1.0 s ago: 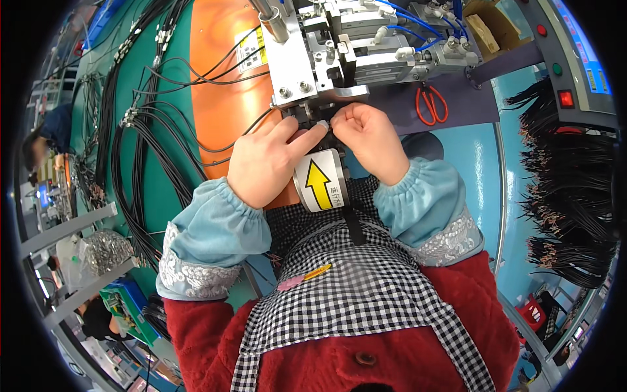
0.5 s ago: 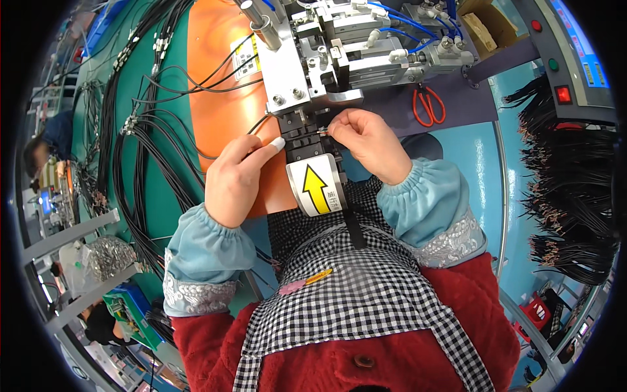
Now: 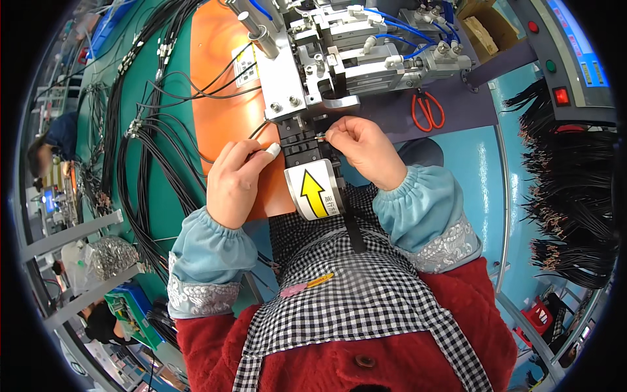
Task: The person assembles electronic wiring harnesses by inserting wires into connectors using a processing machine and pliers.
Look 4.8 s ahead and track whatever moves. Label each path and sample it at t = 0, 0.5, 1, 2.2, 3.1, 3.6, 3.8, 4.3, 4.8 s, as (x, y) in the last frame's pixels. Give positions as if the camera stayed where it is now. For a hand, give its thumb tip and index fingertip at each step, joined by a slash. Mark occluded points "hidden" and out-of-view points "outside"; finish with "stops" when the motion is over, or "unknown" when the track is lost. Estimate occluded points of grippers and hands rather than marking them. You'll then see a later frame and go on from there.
black cable bundle with metal sleeves: (164, 52) (164, 52) (164, 52) (164, 52) (113, 53) (138, 42) (128, 61) (121, 61) (121, 61)
single black cable: (235, 151) (237, 144) (222, 154) stops
left hand: (263, 161)/(272, 151) (263, 154)/(274, 137) (267, 213)/(262, 189) (149, 114)/(146, 118) (96, 92)/(95, 82) (200, 14)/(181, 8) (208, 8)/(196, 3) (155, 131)/(144, 126) (210, 197)/(177, 190)
right hand: (329, 138)/(326, 143) (336, 134)/(333, 141) (358, 151)/(358, 151) (302, 205)/(297, 198) (295, 206)/(293, 200) (301, 204)/(303, 199) (294, 211)/(294, 206) (286, 201)/(284, 194) (216, 179)/(227, 168)

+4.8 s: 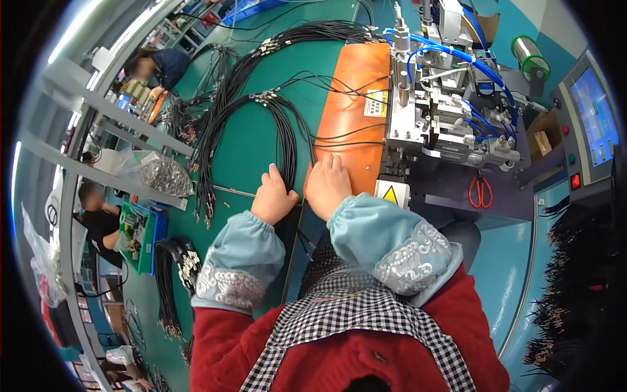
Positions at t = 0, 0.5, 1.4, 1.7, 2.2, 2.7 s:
black cable bundle with metal sleeves: (268, 100) (274, 104) (272, 122) (271, 123) (282, 121) (309, 120)
single black cable: hidden hidden (359, 186) (357, 191) (355, 181) (364, 165)
left hand: (292, 185)/(268, 165) (250, 121)/(244, 112) (264, 140)/(263, 126) (291, 131)/(293, 119) (326, 146)/(331, 135) (392, 189)/(399, 181)
right hand: (309, 172)/(321, 169) (381, 202)/(376, 193) (406, 194)/(405, 187) (403, 183)/(396, 181) (385, 216)/(377, 214) (379, 246)/(374, 241)

